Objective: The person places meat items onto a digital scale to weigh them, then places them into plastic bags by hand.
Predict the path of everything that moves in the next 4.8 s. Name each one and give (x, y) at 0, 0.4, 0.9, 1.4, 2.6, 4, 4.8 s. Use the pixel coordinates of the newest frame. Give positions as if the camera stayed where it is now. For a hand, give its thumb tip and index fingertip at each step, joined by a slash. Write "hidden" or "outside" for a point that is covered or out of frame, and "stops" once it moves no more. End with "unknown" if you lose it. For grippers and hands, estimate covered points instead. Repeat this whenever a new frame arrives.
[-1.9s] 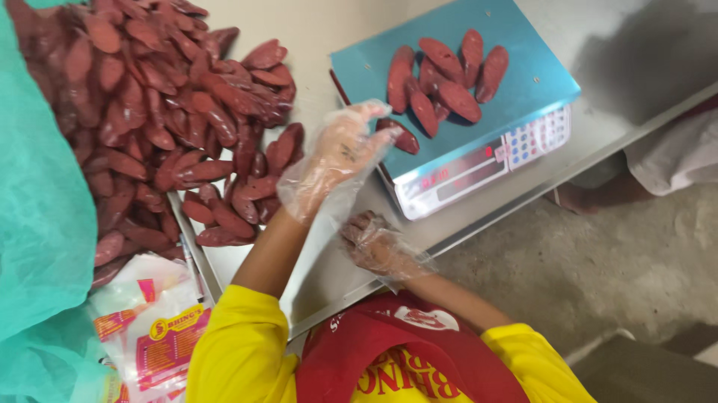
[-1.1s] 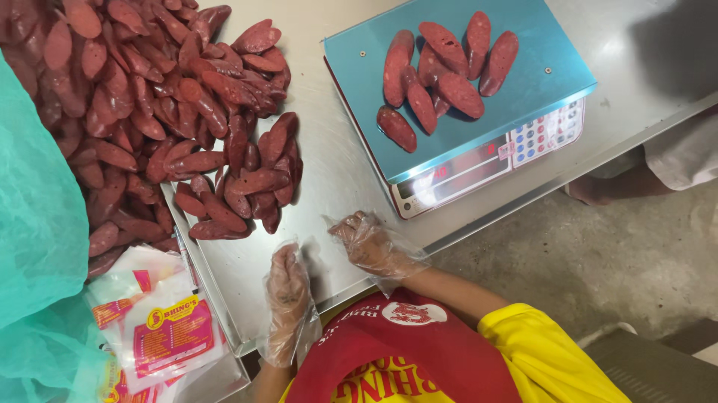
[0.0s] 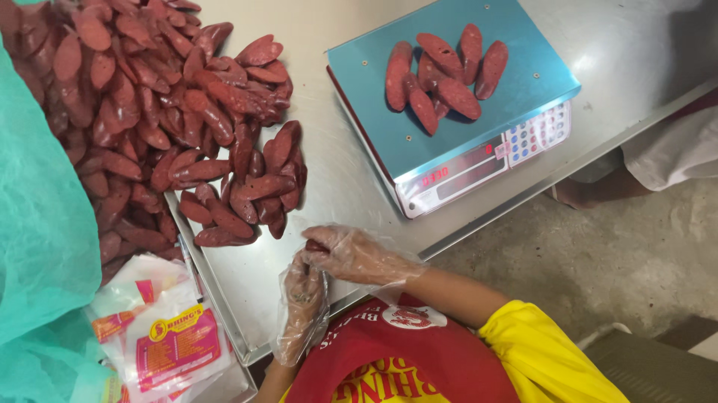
printed plastic bag: (174, 341) (174, 341) (174, 341) (174, 341) (174, 341) (176, 302) (305, 240)
dark-tipped sausage slice: (317, 246) (343, 223) (389, 160) (398, 137) stops
left hand: (317, 257)/(319, 252) (325, 261)/(324, 253) (320, 256)/(328, 266) (318, 256)/(325, 255) (181, 322)/(169, 310) (209, 288)/(194, 272) (327, 266)/(317, 233)
right hand: (309, 253)/(304, 233) (338, 237)/(335, 213) (377, 168)/(374, 150) (488, 113)/(497, 104) (297, 266)/(297, 219) (303, 251)/(302, 207) (379, 199)/(377, 177)

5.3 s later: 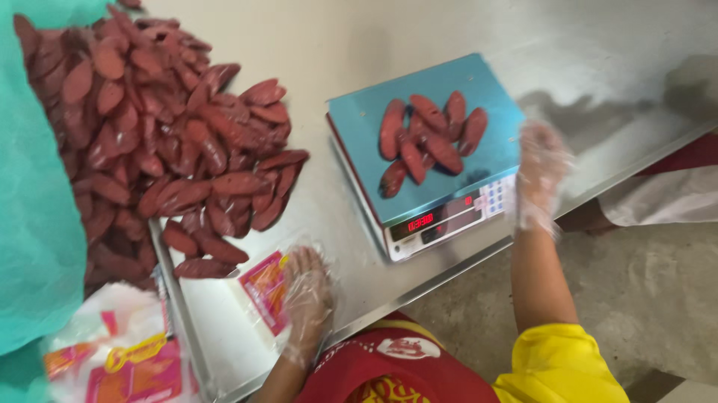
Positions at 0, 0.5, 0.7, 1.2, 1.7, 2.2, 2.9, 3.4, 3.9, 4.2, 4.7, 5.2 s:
printed plastic bag: (275, 288) (293, 259) (288, 262) (286, 265) (287, 267) (288, 269) (280, 270) (282, 267) (272, 269) (275, 272) (264, 268) (264, 268)
red sausage slice: (472, 131) (499, 100) (384, 228) hidden hidden hidden hidden hidden hidden hidden hidden hidden
red sausage slice: (443, 153) (443, 153) (443, 153) (443, 153) (443, 153) (443, 153) (398, 216) hidden hidden hidden hidden hidden
long red sausage slice: (392, 129) (392, 129) (392, 129) (392, 129) (392, 129) (392, 129) (392, 129) (392, 129) (384, 108) (380, 97) (359, 107) (323, 213)
red sausage slice: hidden hidden hidden hidden hidden hidden hidden hidden hidden hidden (386, 118) (328, 238)
left hand: (329, 273)/(311, 247) (349, 274)/(336, 240) (348, 273)/(331, 245) (329, 284)/(324, 255) (339, 293)/(335, 265) (317, 265)/(319, 245) (326, 276)/(317, 251) (331, 286)/(334, 262) (314, 272)/(310, 247) (317, 276)/(316, 250) (325, 240)/(312, 210) (314, 206)/(334, 204)
right hand: (524, 125)/(531, 120) (497, 115)/(507, 116) (406, 233)/(404, 224) (340, 295)/(339, 297) (312, 290)/(303, 292) (393, 187)/(393, 169) (402, 227)/(395, 209) (332, 267)/(321, 254) (369, 124)/(377, 126) (383, 100)/(384, 97) (368, 144)/(379, 109) (323, 225)/(315, 212)

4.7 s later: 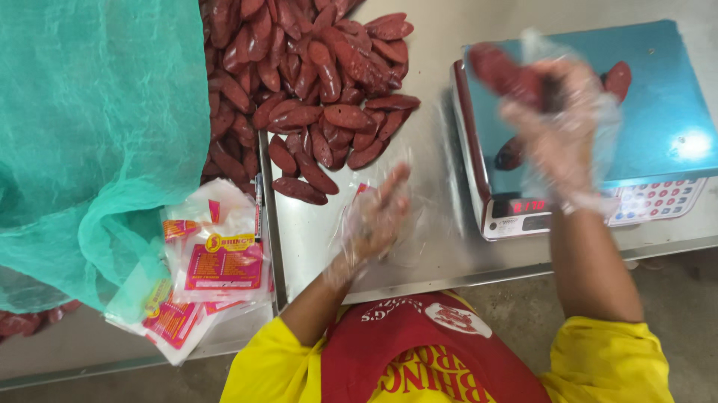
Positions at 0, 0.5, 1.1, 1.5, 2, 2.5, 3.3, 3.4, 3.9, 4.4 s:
printed plastic bag: (365, 207) (365, 207) (357, 210) (352, 211) (345, 211) (341, 208) (365, 205) (361, 208) (351, 209) (350, 204)
long red sausage slice: (499, 71) (412, 177) (403, 173) (391, 174) (391, 174) (388, 181) (425, 233) (422, 234) (409, 230) hidden
red sausage slice: (527, 90) (417, 202) (455, 261) hidden hidden hidden hidden hidden hidden hidden
left hand: (414, 203)/(406, 171) (403, 168)/(423, 171) (410, 193)/(389, 158) (393, 234)/(394, 211) (394, 236)/(397, 211) (382, 226)/(384, 213) (400, 228)/(396, 195) (402, 229)/(396, 196) (403, 233)/(399, 203) (400, 233)/(403, 205)
right hand: (495, 114)/(523, 77) (416, 188)/(411, 173) (454, 265)/(458, 254) (406, 247)/(399, 231) (407, 233)/(402, 213) (404, 182)/(405, 159) (427, 243)/(423, 225) (428, 247)/(429, 228) (417, 235)/(417, 227) (395, 222)/(392, 216)

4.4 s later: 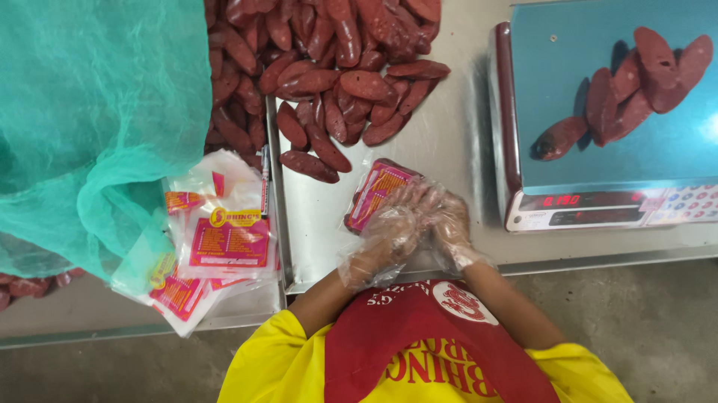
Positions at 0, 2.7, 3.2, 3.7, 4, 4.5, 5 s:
red sausage slice: (689, 68) hidden (441, 217) hidden hidden hidden hidden
red sausage slice: (630, 114) (630, 114) (630, 114) (630, 114) (644, 102) (542, 194) hidden
left hand: (429, 222)/(434, 190) (430, 219)/(424, 188) (429, 218)/(432, 187) (433, 223)/(420, 172) (428, 223)/(418, 176) (428, 210)/(426, 176) (418, 220)/(435, 199)

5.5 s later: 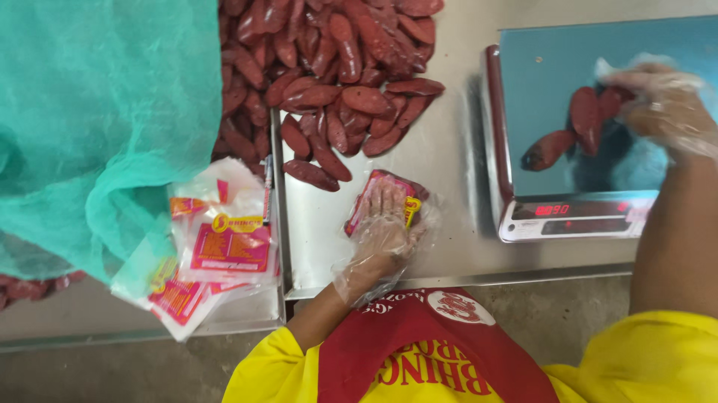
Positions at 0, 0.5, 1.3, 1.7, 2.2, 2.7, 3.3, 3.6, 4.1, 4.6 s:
printed plastic bag: (384, 205) (386, 198) (387, 210) (396, 208) (383, 204) (378, 207) (378, 205) (380, 203) (372, 204) (480, 282)
dark-tipped sausage slice: (547, 150) (547, 150) (547, 150) (547, 150) (547, 150) (547, 150) (438, 239) hidden hidden hidden
red sausage slice: (614, 98) (610, 174) hidden hidden hidden hidden hidden hidden hidden hidden
red sausage slice: (586, 119) (586, 119) (586, 119) (606, 99) (430, 232) hidden hidden hidden hidden hidden
left hand: (422, 225)/(394, 184) (425, 224)/(422, 195) (421, 229)/(413, 194) (419, 238)/(408, 188) (425, 238)/(425, 201) (423, 229)/(416, 193) (426, 227)/(421, 192) (425, 232)/(424, 198) (440, 212)/(442, 195) (464, 240)/(483, 233)
right hand: (637, 105)/(611, 77) (607, 213)/(604, 185) (432, 229)/(424, 217) (595, 109)/(617, 99) (437, 234)/(435, 220) (503, 189)/(506, 183) (442, 253)/(437, 230) (419, 228)/(417, 228) (408, 270)/(406, 260) (449, 312)/(446, 300)

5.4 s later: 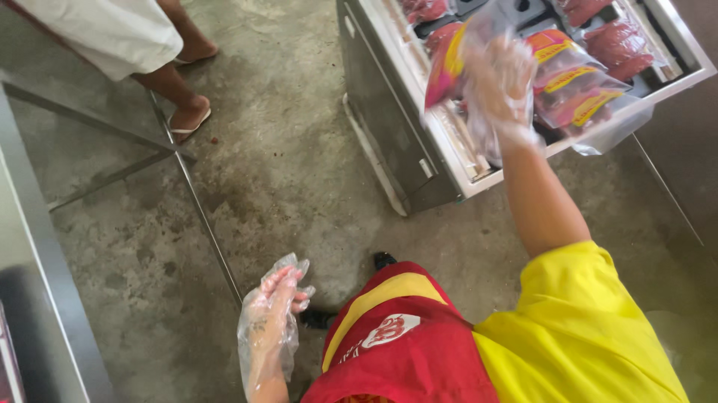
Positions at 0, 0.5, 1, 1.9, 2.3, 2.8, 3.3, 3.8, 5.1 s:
printed plastic bag: (454, 62) (456, 14) hidden hidden hidden hidden hidden hidden hidden
left hand: (290, 280)/(291, 270) (292, 273)/(299, 267) (209, 365)/(240, 357) outside outside outside outside outside outside
right hand: (463, 82)/(467, 81) (393, 118)/(398, 118) (246, 319)/(246, 312) outside outside outside outside outside outside

